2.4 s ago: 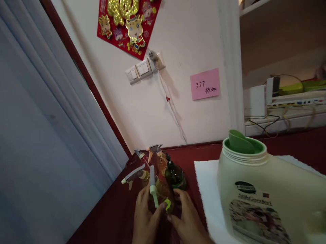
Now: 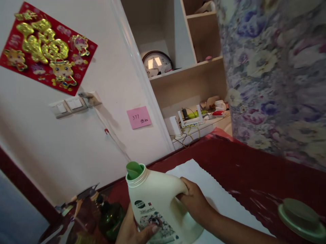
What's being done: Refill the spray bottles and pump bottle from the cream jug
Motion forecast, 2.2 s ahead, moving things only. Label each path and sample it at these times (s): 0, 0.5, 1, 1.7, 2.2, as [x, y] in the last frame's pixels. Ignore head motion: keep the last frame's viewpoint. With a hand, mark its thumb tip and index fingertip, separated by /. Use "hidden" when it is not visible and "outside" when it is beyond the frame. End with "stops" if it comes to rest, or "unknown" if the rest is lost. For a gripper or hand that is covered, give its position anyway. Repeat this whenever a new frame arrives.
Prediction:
cream jug with green spout: [159, 207] [158, 183] [169, 173] [169, 175] [173, 173]
left hand: [155, 222]/[149, 200] [162, 193]/[153, 177] [169, 176]/[163, 164] [166, 182]/[161, 171] [172, 241]/[166, 213]
right hand: [176, 194]/[178, 194] [172, 166]/[174, 167] [175, 156]/[176, 156] [179, 164]/[180, 163] [196, 176]/[200, 176]

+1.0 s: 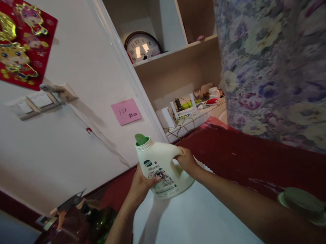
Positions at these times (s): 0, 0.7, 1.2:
left hand: [161, 176]/[155, 162] [159, 183]/[154, 170] [168, 243]/[161, 212]
right hand: [168, 152]/[170, 151] [173, 159]/[175, 158] [191, 171]/[195, 170]

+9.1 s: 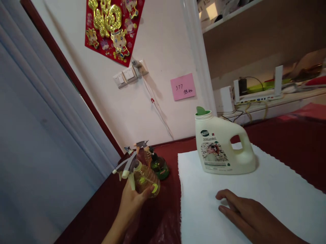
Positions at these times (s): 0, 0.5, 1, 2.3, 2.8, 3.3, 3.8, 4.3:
ribbed yellow spray bottle: [147, 182] [204, 177] [213, 191] [203, 182] [204, 182] [205, 183] [199, 179] [186, 158]
grey and pale green spray head with tube: [129, 167] [195, 159] [255, 200] [303, 199] outside [311, 134] [317, 171] [312, 172]
left hand: [153, 184]/[144, 169] [215, 188]/[198, 156] [213, 200]/[212, 171] [201, 185]/[199, 167] unknown
right hand: [220, 205]/[216, 203] [235, 180]/[227, 168] [230, 197]/[225, 177] [258, 190]/[255, 172] outside/[302, 132] outside/[308, 123] [313, 165]/[315, 159] [268, 138]/[262, 130]

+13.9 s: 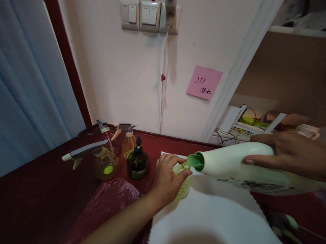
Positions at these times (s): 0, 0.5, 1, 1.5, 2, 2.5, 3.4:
cream jug with green spout: [248, 168] [246, 171] [226, 152] [208, 152] stops
grey and pale green spray head with tube: [280, 223] [280, 223] [280, 223] [280, 223] [280, 223] [276, 209] [266, 206]
left hand: [190, 171]/[187, 164] [187, 169]/[187, 163] [187, 166]/[185, 160] [186, 166]/[183, 160] [187, 166]/[180, 158] [190, 164]/[180, 155] [188, 164]/[179, 154]

